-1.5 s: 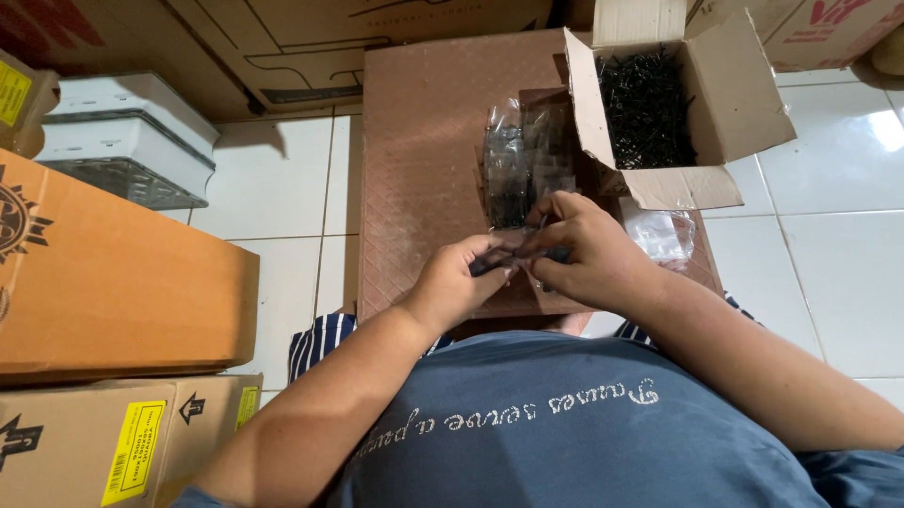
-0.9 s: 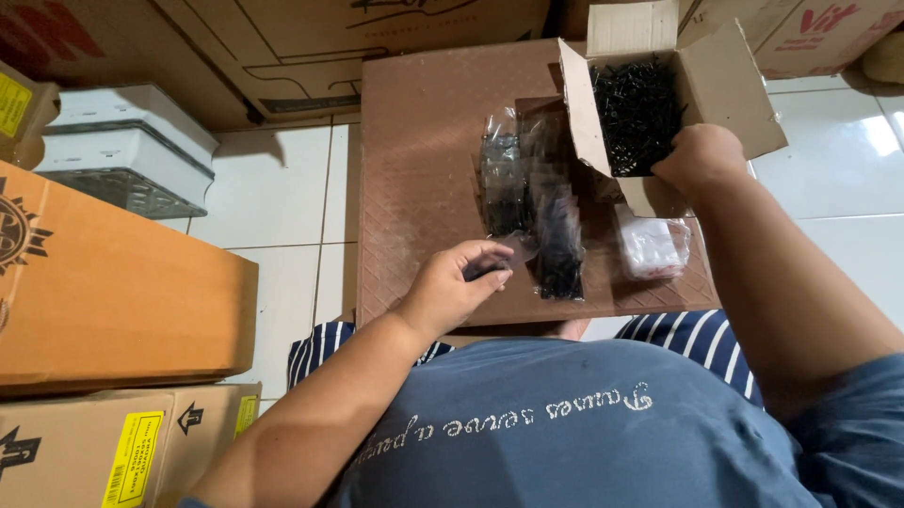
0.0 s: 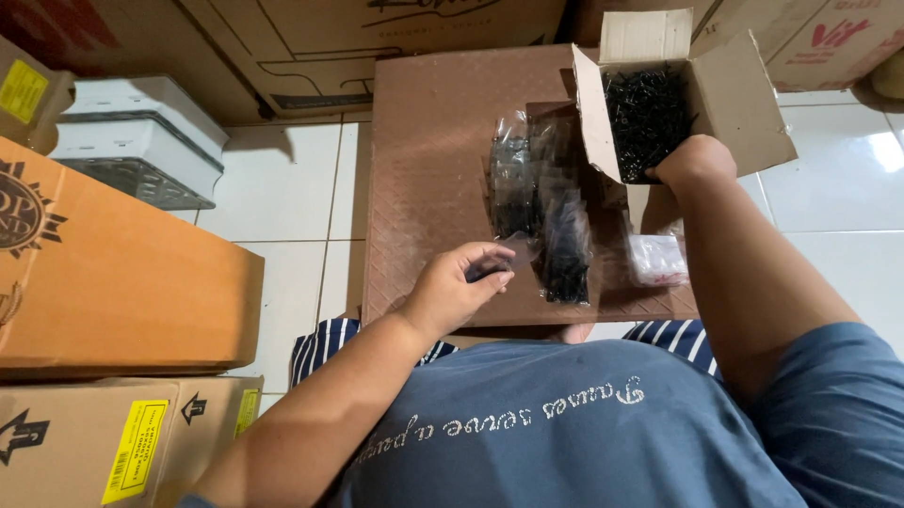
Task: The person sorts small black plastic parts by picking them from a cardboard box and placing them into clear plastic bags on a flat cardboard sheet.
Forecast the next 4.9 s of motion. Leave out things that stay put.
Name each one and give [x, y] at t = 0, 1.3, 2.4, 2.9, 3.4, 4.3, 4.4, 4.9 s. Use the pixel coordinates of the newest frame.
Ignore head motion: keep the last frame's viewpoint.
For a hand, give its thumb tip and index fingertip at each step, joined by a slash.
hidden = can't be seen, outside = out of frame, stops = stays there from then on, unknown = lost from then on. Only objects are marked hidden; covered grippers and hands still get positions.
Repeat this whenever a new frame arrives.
pinch of thin black plastic parts: hidden hidden [668, 155] [617, 208] [591, 223] [583, 236] stops
right hand: [656, 177]/[682, 173] [663, 164]/[664, 163] [672, 160]/[675, 151] [614, 217]/[603, 209] [597, 230]/[598, 229] [581, 246]/[573, 243] [581, 252]/[566, 234] [584, 231]/[587, 210]

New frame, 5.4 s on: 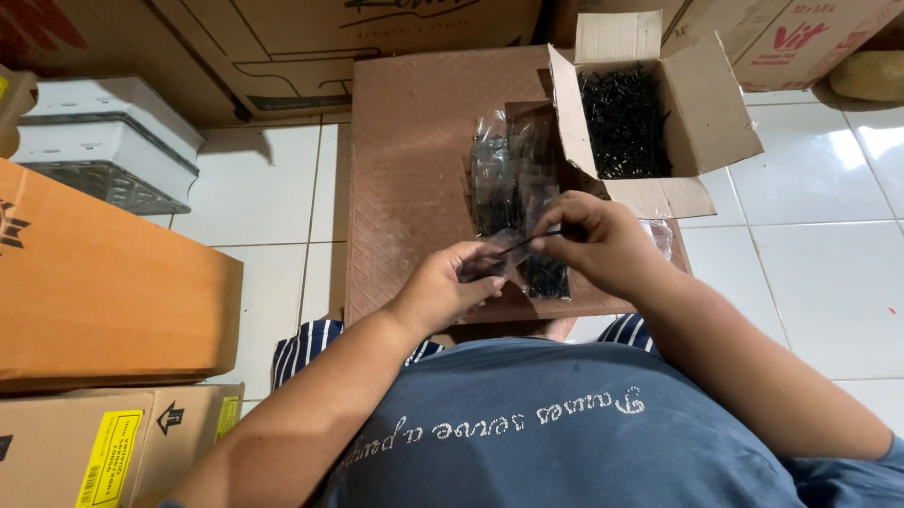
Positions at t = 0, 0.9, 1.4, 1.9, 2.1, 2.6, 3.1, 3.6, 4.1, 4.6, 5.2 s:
small clear plastic bag with black parts: [493, 257] [495, 255] [495, 255] [491, 261] [496, 252] [495, 241] [490, 248] [490, 245] [492, 246] [495, 247] [519, 225]
pinch of thin black plastic parts: [524, 243] [562, 226] [511, 243] hidden hidden hidden hidden hidden hidden hidden hidden
left hand: [499, 284]/[500, 248] [500, 282]/[505, 249] [502, 283]/[500, 247] [501, 284]/[508, 254] [493, 277]/[498, 240] [501, 271]/[502, 253] [500, 277]/[495, 253] [494, 271]/[491, 244] [494, 272]/[489, 240] [501, 274]/[496, 243] [488, 238]/[503, 214]
right hand: [534, 248]/[537, 236] [561, 218]/[555, 199] [515, 250]/[522, 239] [503, 256]/[491, 251] [515, 266]/[509, 245] [513, 278]/[521, 207] [503, 269]/[500, 254] [506, 264]/[504, 254] [508, 260]/[505, 255] [504, 263]/[503, 257] [507, 241]/[511, 228]

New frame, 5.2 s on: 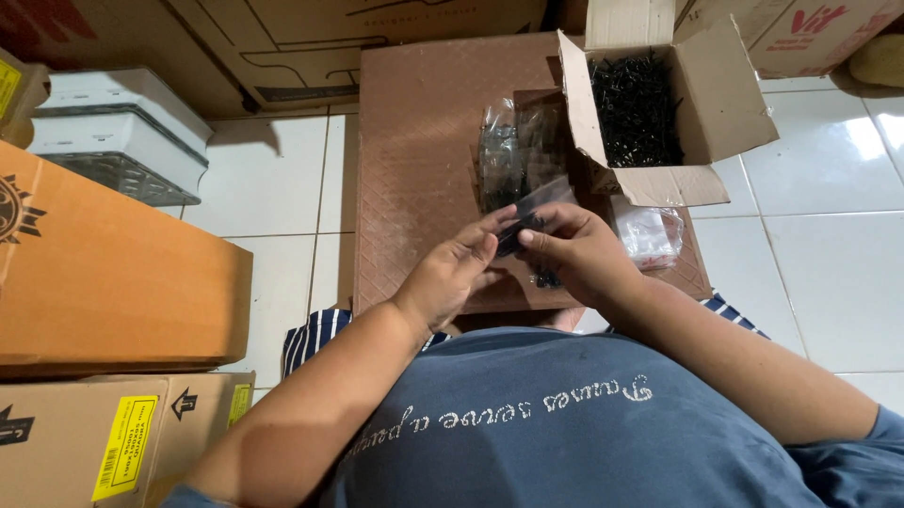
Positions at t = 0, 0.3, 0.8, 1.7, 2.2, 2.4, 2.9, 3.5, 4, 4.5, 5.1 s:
small clear plastic bag with black parts: [525, 220] [516, 225] [505, 225] [503, 247] [491, 231] stops
pinch of thin black plastic parts: hidden hidden hidden hidden hidden hidden hidden [623, 135] [654, 121] [627, 164] [593, 180]
left hand: [494, 234]/[509, 209] [472, 227]/[500, 214] [453, 216]/[483, 207] [483, 233]/[499, 230] [459, 217]/[478, 217] [456, 220]/[475, 219] [457, 217]/[476, 216] stops
right hand: [513, 236]/[517, 223] [527, 238]/[554, 184] [526, 252]/[541, 227] [518, 250]/[504, 238] [631, 148]/[630, 132] [615, 155]/[617, 132] [613, 158]/[610, 145] [627, 137]/[624, 129] [663, 111]/[661, 111] [635, 156]/[626, 148] [599, 180]/[597, 183]

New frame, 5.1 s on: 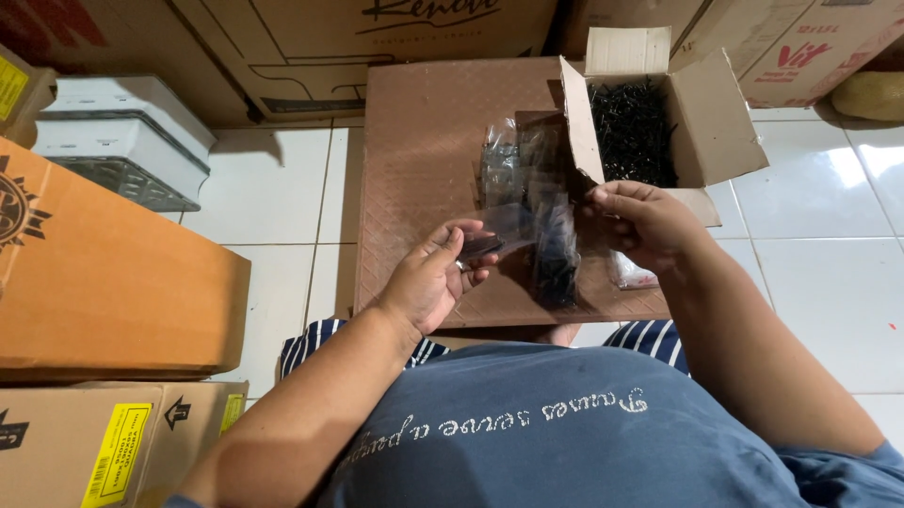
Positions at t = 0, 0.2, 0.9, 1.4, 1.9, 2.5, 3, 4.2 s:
small clear plastic bag with black parts: [493, 236] [493, 238] [504, 242] [507, 249] [505, 240] [503, 237] [508, 244] [512, 251]
pinch of thin black plastic parts: [590, 196] [573, 207] [522, 242] [512, 245] [570, 234] [559, 232] [531, 242] [517, 246]
left hand: [457, 229]/[475, 224] [458, 232]/[476, 227] [472, 241]/[489, 235] [482, 244]/[502, 233] [472, 243]/[487, 228] [469, 240]/[484, 225] [481, 244]/[497, 230] [490, 252]/[506, 234]
right hand: [597, 196]/[595, 199] [582, 219]/[577, 201] [530, 240]/[541, 222] [520, 249]/[544, 232] [579, 247]/[575, 224] [566, 240]/[565, 229] [547, 249]/[542, 235] [531, 257]/[530, 243]

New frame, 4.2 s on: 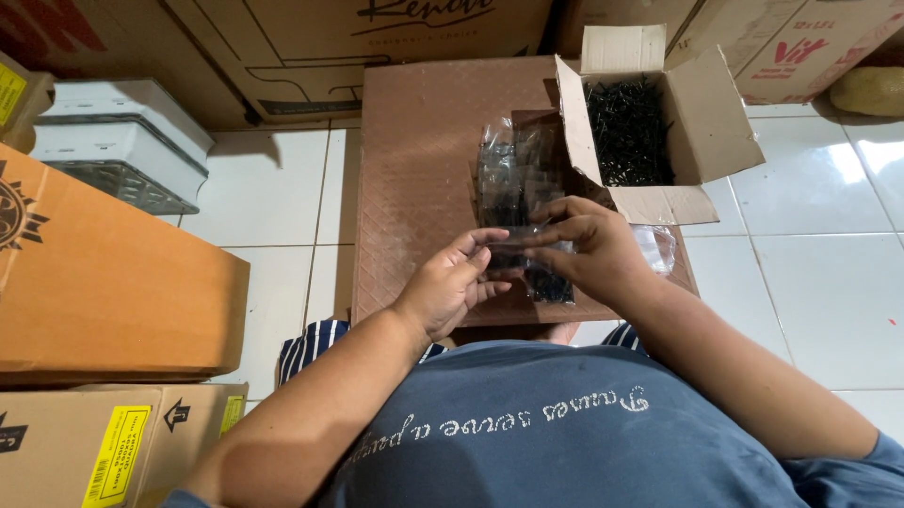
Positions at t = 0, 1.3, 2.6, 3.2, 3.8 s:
left hand: [487, 251]/[503, 233] [511, 269]/[502, 243] [506, 265]/[498, 242] [508, 273]/[502, 239] [509, 278]/[505, 238]
right hand: [528, 256]/[526, 242] [519, 254]/[513, 245] [509, 266]/[515, 264] stops

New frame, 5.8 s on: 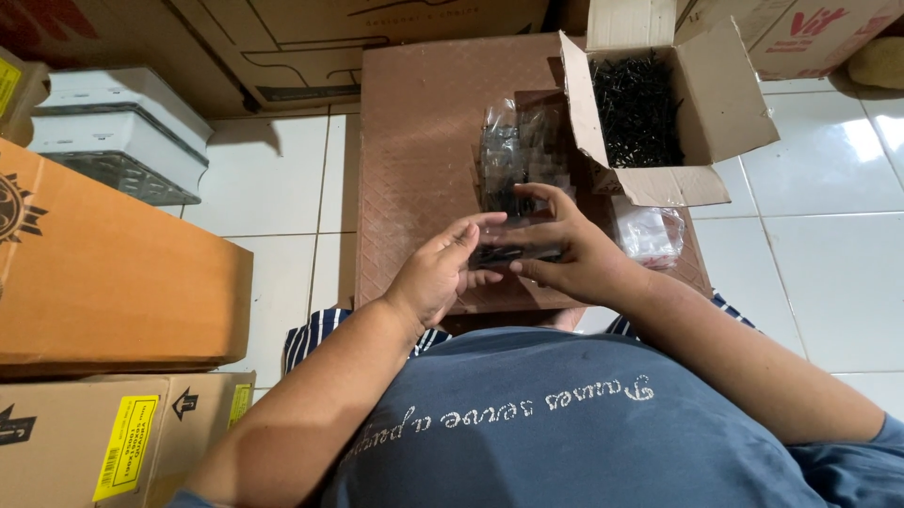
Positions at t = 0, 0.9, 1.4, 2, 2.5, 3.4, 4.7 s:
small clear plastic bag with black parts: [506, 246] [485, 230] [484, 231] [481, 230] [484, 228] [484, 227] [493, 218]
pinch of thin black plastic parts: hidden hidden hidden hidden [628, 146] [582, 165] [532, 204]
left hand: [474, 224]/[501, 215] [448, 214]/[470, 213] [447, 215]/[468, 214] [445, 215]/[464, 215] [447, 213]/[468, 212] [444, 214]/[465, 211] [480, 241]/[473, 205]
right hand: [511, 267]/[494, 233] [612, 168]/[619, 150] [610, 173]/[617, 158] [619, 165]/[618, 157] [631, 141]/[629, 133] [587, 180]/[580, 169] [519, 211]/[536, 200]

